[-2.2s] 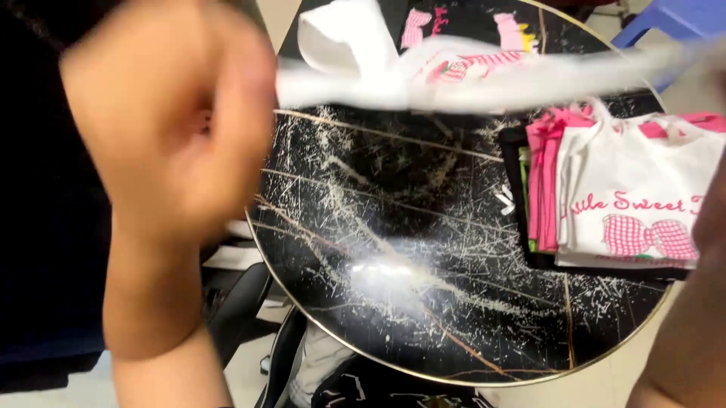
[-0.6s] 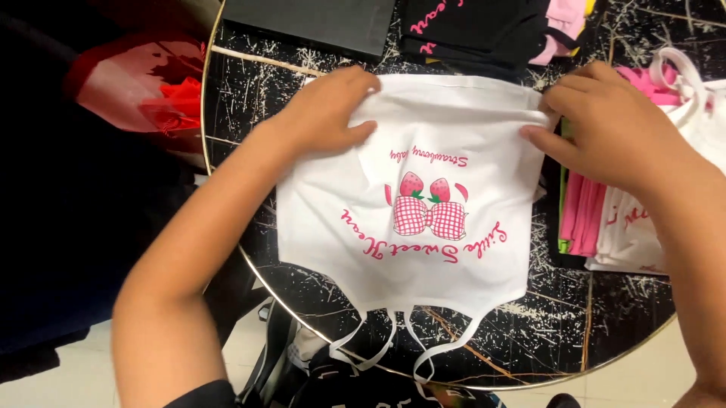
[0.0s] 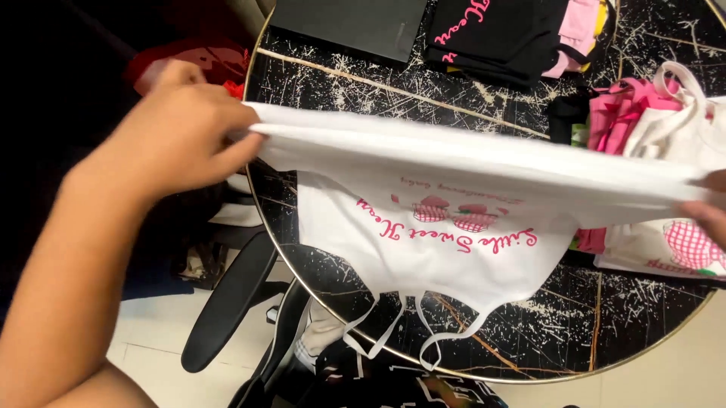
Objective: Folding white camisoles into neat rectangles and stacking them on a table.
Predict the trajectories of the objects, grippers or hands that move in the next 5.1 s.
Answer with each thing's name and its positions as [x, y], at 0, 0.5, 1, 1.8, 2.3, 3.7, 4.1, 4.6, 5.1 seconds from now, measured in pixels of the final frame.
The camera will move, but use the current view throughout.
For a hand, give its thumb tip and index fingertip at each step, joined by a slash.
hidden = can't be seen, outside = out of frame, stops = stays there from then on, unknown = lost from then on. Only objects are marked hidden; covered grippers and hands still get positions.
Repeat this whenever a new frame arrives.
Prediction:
white camisole with strawberry print: [448, 204] [407, 269] [425, 241] [406, 185] [415, 187] [413, 184] [416, 182] [414, 182] [422, 191]
left hand: [257, 139]/[228, 149] [33, 256]/outside [244, 115]/[253, 105] [286, 87]/[288, 73] [271, 184]/[270, 189] [349, 302]/[346, 309] [322, 339]/[288, 326] [345, 183]/[346, 164] [392, 111]/[391, 95]

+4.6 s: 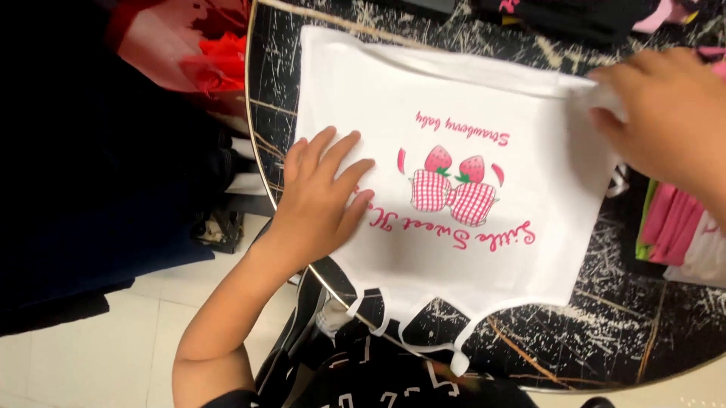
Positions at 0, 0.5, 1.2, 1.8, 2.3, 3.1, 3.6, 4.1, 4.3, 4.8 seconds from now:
white camisole with strawberry print: [448, 181] [455, 188] [448, 184] [457, 182] [455, 184] [457, 171] [451, 173] [444, 210] [441, 211] [438, 206]
left hand: [366, 190]/[367, 166] [425, 93]/[425, 70] [315, 107]/[280, 80] [294, 168]/[282, 167] [297, 198]/[290, 189] [319, 131]/[307, 118] [381, 215]/[356, 164] [367, 331]/[398, 279] [369, 323]/[395, 270] [320, 172]/[315, 156]
right hand: [594, 107]/[591, 73] [585, 60]/[589, 37] [542, 82]/[543, 52] [569, 92]/[582, 77] [498, 67]/[503, 67] [573, 81]/[595, 78] [457, 48]/[463, 11] [538, 43]/[556, 51] [549, 39]/[558, 14] [536, 129]/[533, 100]

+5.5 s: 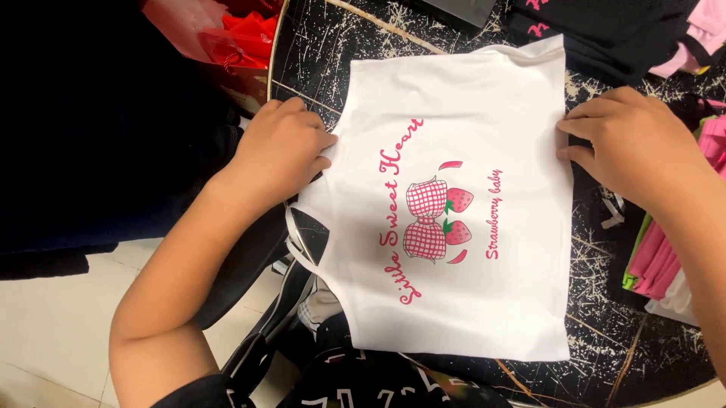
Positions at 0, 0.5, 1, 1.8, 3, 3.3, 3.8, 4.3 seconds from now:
left hand: [324, 164]/[322, 149] [323, 167]/[328, 144] [324, 162]/[310, 168] [317, 188]/[331, 148] [345, 168]/[347, 126] [365, 167]/[346, 121] [349, 172]/[366, 135] [343, 178]/[357, 154]
right hand: [569, 152]/[565, 132] [568, 147]/[568, 134] [565, 146]/[566, 140] [569, 149]/[564, 129] [555, 148]/[570, 131] [566, 148]/[583, 127] [570, 156]/[582, 128] [571, 162]/[561, 133]

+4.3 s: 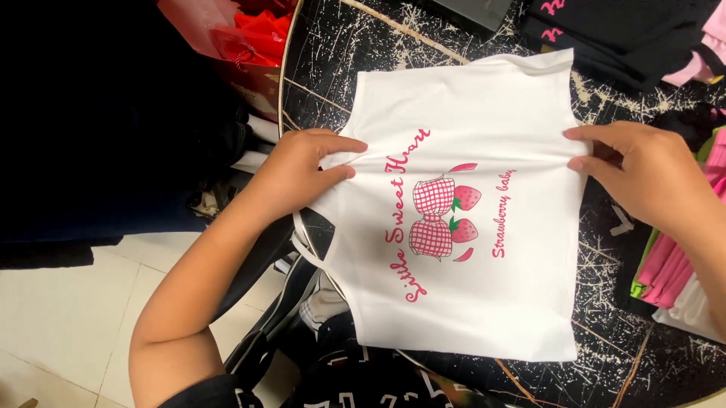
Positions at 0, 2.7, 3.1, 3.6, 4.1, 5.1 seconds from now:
white camisole with strawberry print: [454, 207] [536, 149] [467, 219] [463, 210] [455, 235] [440, 231]
left hand: [351, 171]/[365, 148] [328, 205]/[337, 209] [340, 286]/[342, 265] [427, 109]/[450, 74] [406, 165]/[407, 160] [351, 237]/[356, 227]
right hand: [579, 163]/[570, 134] [664, 285]/[647, 255] [549, 349]/[547, 323] [590, 142]/[593, 108] [597, 192]/[599, 205] [507, 302]/[502, 291]

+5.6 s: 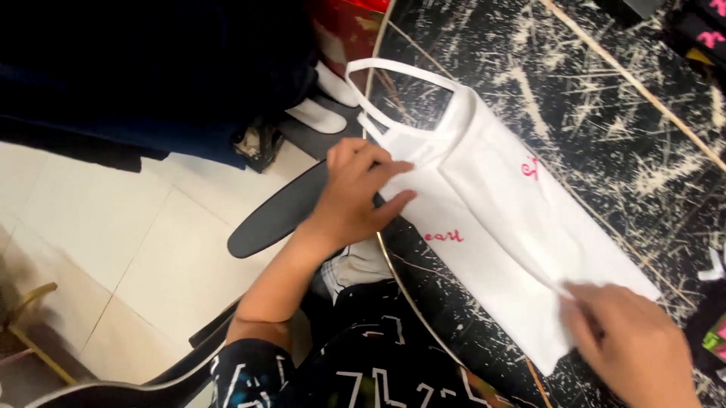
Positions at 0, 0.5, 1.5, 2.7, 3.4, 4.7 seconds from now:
white camisole with strawberry print: [510, 221] [531, 217] [547, 230] [564, 221] [555, 241] [619, 196]
left hand: [413, 192]/[409, 171] [410, 195]/[410, 174] [438, 201]/[433, 180] [505, 149]/[504, 144] [429, 241]/[421, 233] [488, 220]/[499, 210]
right hand: [570, 306]/[576, 287] [611, 272]/[649, 268] [586, 347]/[596, 364] [660, 307]/[673, 314] [590, 397]/[617, 349] [615, 341]/[621, 326]

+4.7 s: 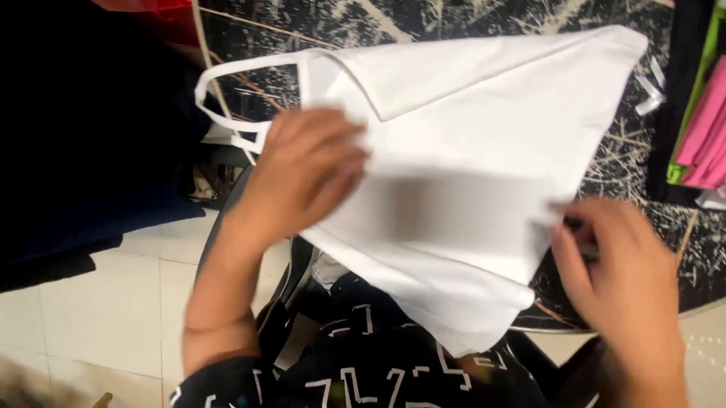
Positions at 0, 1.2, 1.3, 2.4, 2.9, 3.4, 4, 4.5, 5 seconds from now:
white camisole with strawberry print: [454, 170] [454, 170] [454, 170] [479, 103] [449, 154] [433, 175] [447, 177] [432, 169] [437, 118]
left hand: [362, 171]/[368, 156] [464, 81]/[449, 102] [463, 100]/[447, 125] [318, 166]/[308, 142] [316, 190]/[310, 191] [292, 215]/[294, 196] [307, 231]/[312, 224] [297, 244]/[294, 242] [290, 232]/[302, 217]

